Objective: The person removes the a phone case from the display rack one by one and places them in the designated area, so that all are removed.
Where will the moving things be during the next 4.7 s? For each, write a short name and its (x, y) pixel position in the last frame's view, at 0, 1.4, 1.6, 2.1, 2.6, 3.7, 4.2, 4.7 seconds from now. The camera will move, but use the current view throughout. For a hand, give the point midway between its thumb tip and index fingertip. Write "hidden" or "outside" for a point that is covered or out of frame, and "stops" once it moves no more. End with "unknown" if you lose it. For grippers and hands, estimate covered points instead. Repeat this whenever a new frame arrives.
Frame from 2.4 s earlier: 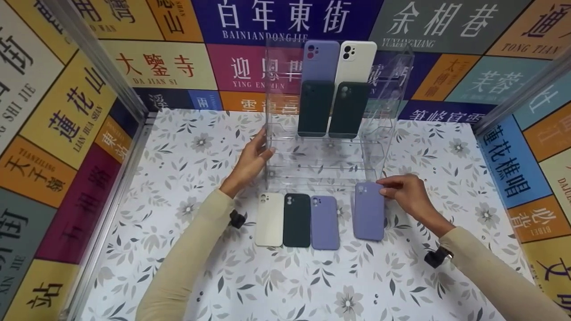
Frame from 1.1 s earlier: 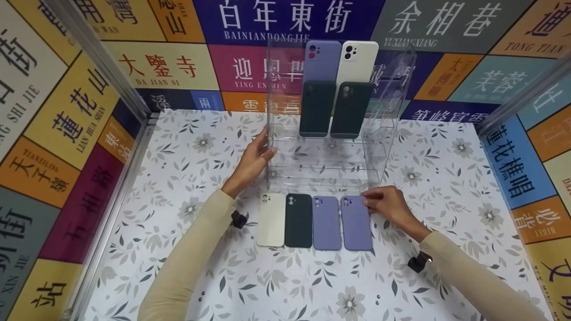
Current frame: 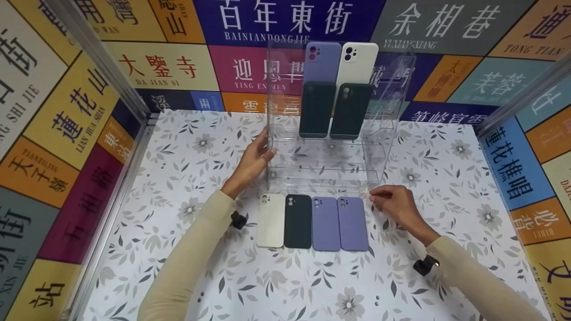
dark green phone case: (351, 111) (351, 111) (351, 111) (351, 111) (351, 111) (356, 109) (361, 121) (363, 140)
right hand: (376, 192) (405, 116) (398, 108) (381, 92) (374, 88) (384, 87) (391, 100) (388, 120)

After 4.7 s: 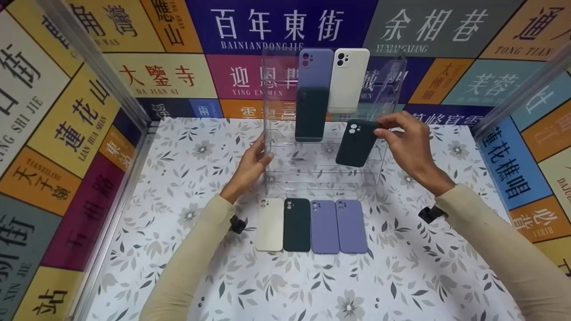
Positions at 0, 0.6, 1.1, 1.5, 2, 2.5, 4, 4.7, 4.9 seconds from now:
purple phone case: (352, 226) (352, 226) (352, 226) (352, 226) (352, 226) (352, 226) (346, 226) (339, 227) (339, 227)
dark green phone case: (358, 143) (360, 161) (367, 174) (375, 187) (384, 201) (386, 214) (373, 225) (366, 227) (366, 227)
purple phone case: (325, 226) (325, 226) (325, 226) (325, 226) (325, 226) (325, 226) (319, 226) (312, 228) (312, 228)
white phone case: (269, 224) (269, 224) (269, 224) (269, 224) (269, 224) (269, 224) (266, 225) (258, 226) (258, 226)
right hand: (381, 123) (381, 141) (390, 155) (398, 166) (406, 175) (403, 185) (383, 198) (377, 192) (376, 187)

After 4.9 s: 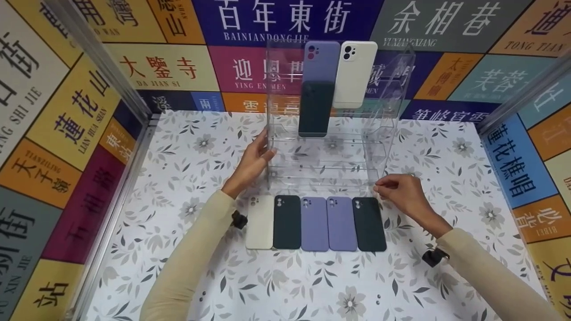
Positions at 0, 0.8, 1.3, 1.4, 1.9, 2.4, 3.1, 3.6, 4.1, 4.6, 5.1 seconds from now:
dark green phone case: (316, 109) (316, 109) (316, 109) (316, 109) (316, 109) (316, 109) (328, 107) (348, 122) (362, 152) (369, 174) (385, 190)
right hand: (380, 183) (372, 154) (367, 126) (366, 122) (352, 98) (335, 82) (352, 86) (375, 102) (387, 133) (394, 156) (409, 170)

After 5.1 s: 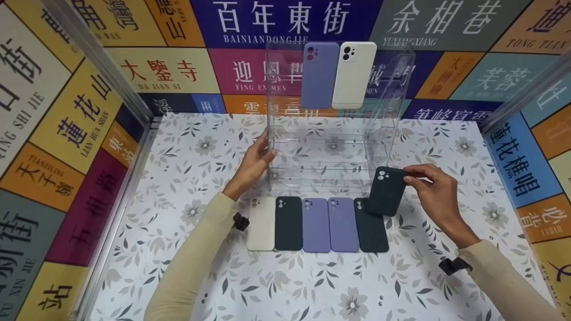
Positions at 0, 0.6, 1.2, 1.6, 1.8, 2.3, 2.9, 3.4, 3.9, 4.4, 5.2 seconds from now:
dark green phone case: (386, 191) (398, 210) (402, 223) (399, 225) (398, 225) (393, 225) stops
right hand: (410, 170) (416, 179) (415, 192) (409, 196) (409, 196) (404, 196) (412, 179) (427, 147) (432, 113) (418, 84) (382, 55)

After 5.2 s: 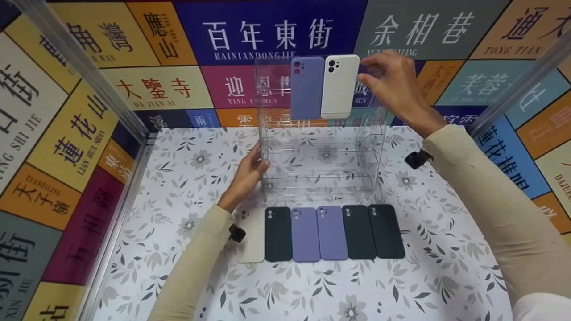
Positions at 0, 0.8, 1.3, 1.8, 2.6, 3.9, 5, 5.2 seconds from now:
white phone case: (340, 86) (341, 88) (354, 82) (362, 112) (381, 159) (418, 211) (414, 229) (413, 229)
right hand: (365, 67) (361, 63) (378, 56) (386, 89) (406, 139) (441, 184) (423, 199) (422, 201)

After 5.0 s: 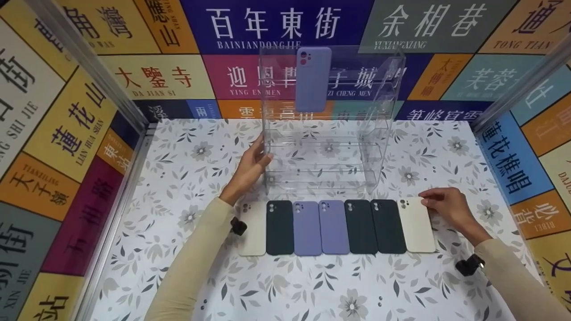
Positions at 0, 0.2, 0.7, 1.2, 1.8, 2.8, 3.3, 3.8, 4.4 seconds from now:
right hand: (425, 195) (425, 196) (427, 191) (420, 175) (399, 158) (381, 106) (365, 76) (344, 57) (331, 53)

